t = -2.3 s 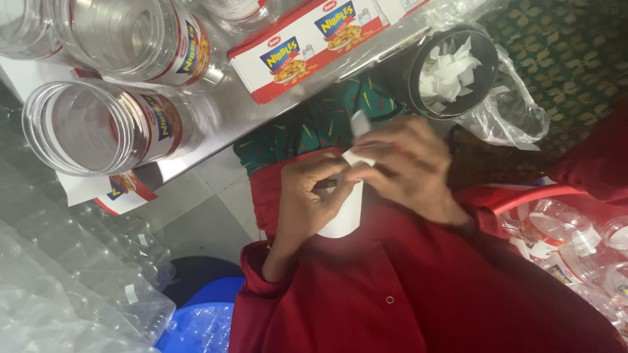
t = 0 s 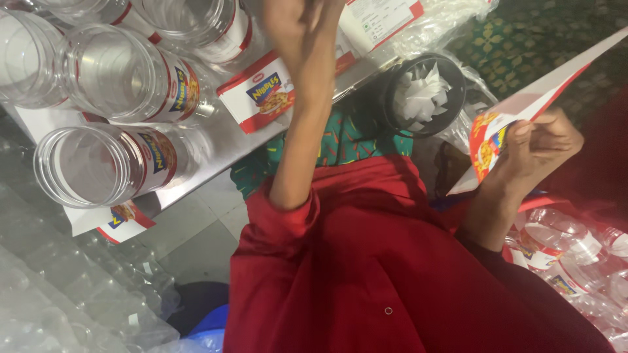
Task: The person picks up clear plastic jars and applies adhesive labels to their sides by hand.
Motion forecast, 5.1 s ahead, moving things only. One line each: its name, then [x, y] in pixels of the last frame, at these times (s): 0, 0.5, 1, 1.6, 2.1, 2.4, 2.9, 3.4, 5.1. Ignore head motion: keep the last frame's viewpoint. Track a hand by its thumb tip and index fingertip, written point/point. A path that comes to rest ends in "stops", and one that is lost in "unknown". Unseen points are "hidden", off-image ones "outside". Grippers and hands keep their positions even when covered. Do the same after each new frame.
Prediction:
red and white Nibbles label: [520, 113] [407, 183] [353, 229] [325, 239] [318, 133] [326, 144] [333, 142] [326, 143] [268, 240]
clear plastic jar: hidden [323, 227] [316, 230] [320, 232] [323, 126] [332, 140] [336, 140] [330, 139] [254, 238]
left hand: [338, 2]/outside [306, 192]/[309, 199] [297, 272]/[305, 212] [291, 253]/[295, 222] [287, 176]/[272, 131] [291, 182]/[286, 137] [301, 182]/[292, 137] [297, 180]/[286, 140] [258, 217]/[246, 227]
right hand: [522, 126]/[517, 120] [435, 166]/[444, 155] [370, 209]/[363, 192] [343, 220]/[327, 203] [344, 195]/[359, 170] [344, 215]/[355, 180] [358, 169]/[365, 164] [368, 163]/[374, 155] unknown

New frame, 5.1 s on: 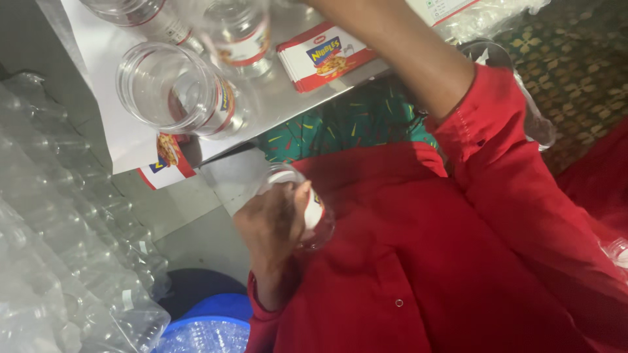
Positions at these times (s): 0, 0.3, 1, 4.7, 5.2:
red and white Nibbles label: [312, 210] [311, 208] [320, 220] hidden hidden
clear plastic jar: [299, 206] [298, 205] [313, 216] hidden hidden
bunch of labeled clear jars: [240, 34] [284, 53] [356, 85] hidden hidden
left hand: [305, 186]/[292, 195] [310, 178]/[295, 184] [324, 198]/[299, 200] [513, 263]/[530, 237] [501, 249]/[515, 235]

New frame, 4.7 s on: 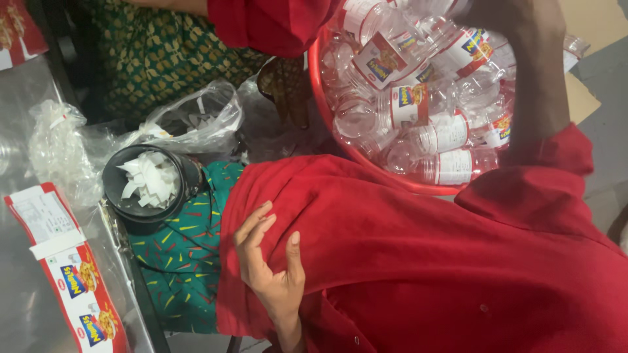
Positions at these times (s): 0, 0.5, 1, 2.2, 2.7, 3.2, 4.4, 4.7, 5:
stack of Nibbles labels: [69, 275] [69, 275] [69, 275] outside outside stops
red and white Nibbles label: hidden hidden hidden outside outside outside [85, 346] stops
left hand: [296, 228]/[270, 217] [288, 225]/[274, 216] [252, 243]/[234, 242] outside outside outside outside outside outside

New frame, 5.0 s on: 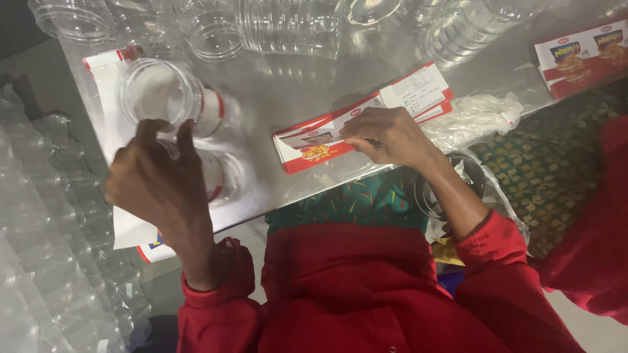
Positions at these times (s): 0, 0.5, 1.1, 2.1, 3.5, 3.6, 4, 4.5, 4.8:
labeled clear plastic jar: [196, 175] [198, 150] stops
labeled clear plastic jar: [177, 101] [190, 80] stops
red and white Nibbles label: [341, 130] [344, 134] [346, 135] [338, 194] [312, 235] [328, 234] [369, 229] [363, 216] [392, 228]
red and white Nibbles label: hidden hidden hidden [360, 170] [275, 201] [225, 222] [354, 270] stops
left hand: [187, 128]/[164, 129] [193, 131]/[139, 117] [326, 184]/[299, 154] [336, 212]/[334, 198] [259, 219]/[248, 204] [219, 231]/[208, 214] [346, 242]/[342, 237] [363, 234]/[361, 228] [364, 245]/[363, 242]
right hand: [349, 143]/[349, 136] [350, 146]/[349, 136] [354, 151]/[353, 126] [346, 233]/[348, 217] [351, 246]/[355, 229] [351, 234]/[353, 224] [367, 226]/[381, 209] [353, 233]/[364, 216] [421, 208]/[415, 213]

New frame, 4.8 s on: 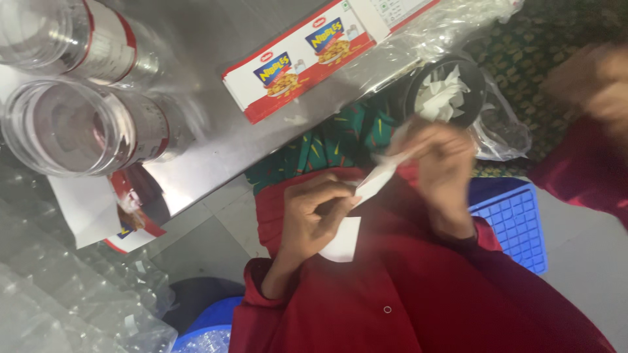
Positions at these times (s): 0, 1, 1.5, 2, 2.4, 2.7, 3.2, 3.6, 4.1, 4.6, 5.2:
red and white Nibbles label: [381, 175] [487, 132] [551, 107] [537, 100] [415, 200] [369, 221] [336, 228] [313, 122] [357, 137] [351, 138] [201, 50]
red and white Nibbles label: [341, 240] [341, 240] hidden hidden hidden hidden hidden [362, 159] [322, 87] [300, 93] [349, 155]
clear plastic jar: outside outside outside [294, 41] [330, 220] [325, 226] [321, 226] [317, 121] [348, 142] [333, 144] [178, 50]
left hand: [353, 197]/[350, 195] [426, 249]/[418, 251] outside [255, 82]/[274, 85] [317, 207]/[318, 197] [313, 253]/[313, 206] [308, 243]/[311, 207] [276, 177]/[274, 126] [324, 179]/[318, 139] [350, 176]/[329, 137] [213, 38]/outside
right hand: [411, 147]/[406, 154] [377, 212]/[383, 183] [524, 119]/[508, 124] [529, 117]/[518, 116] [432, 167]/[430, 155] [383, 197]/[376, 186] [361, 202]/[346, 188] [363, 178]/[383, 149] [376, 172]/[385, 164] [379, 147]/[379, 139] [391, 135]/[396, 132]

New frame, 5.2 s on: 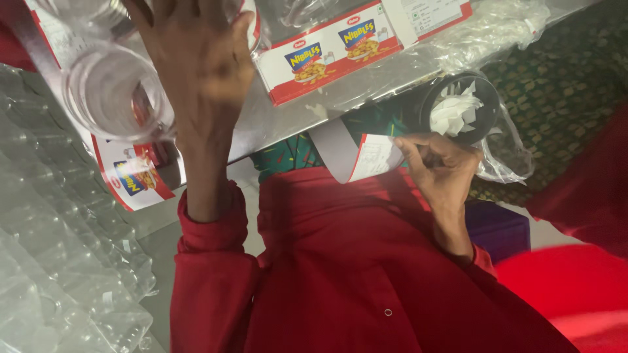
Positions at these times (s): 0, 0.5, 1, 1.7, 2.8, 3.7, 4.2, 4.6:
red and white Nibbles label: [251, 24] [251, 24] [251, 24] [251, 24] [241, 63] [240, 44] stops
red and white Nibbles label: [358, 155] [340, 161] [298, 151] [290, 151] [275, 174] [357, 125] [355, 137] [376, 169]
clear plastic jar: [231, 20] [231, 20] [231, 20] [231, 20] [194, 35] [203, 30] stops
clear plastic jar: hidden hidden [377, 58] [374, 32] outside stops
left hand: [241, 21]/outside [318, 174]/[354, 182] [302, 151]/[305, 141] [302, 170]/[300, 157] [272, 199]/[275, 178] [348, 169]/[336, 143] [346, 158]/[341, 153] [360, 172]/[356, 171]
right hand: [402, 141]/[407, 138] [395, 180]/[392, 181] [354, 145]/[409, 89] [371, 69]/[386, 3] [265, 130]/[275, 55] [360, 142]/[374, 112] [347, 165]/[361, 132] [446, 131]/[426, 139]

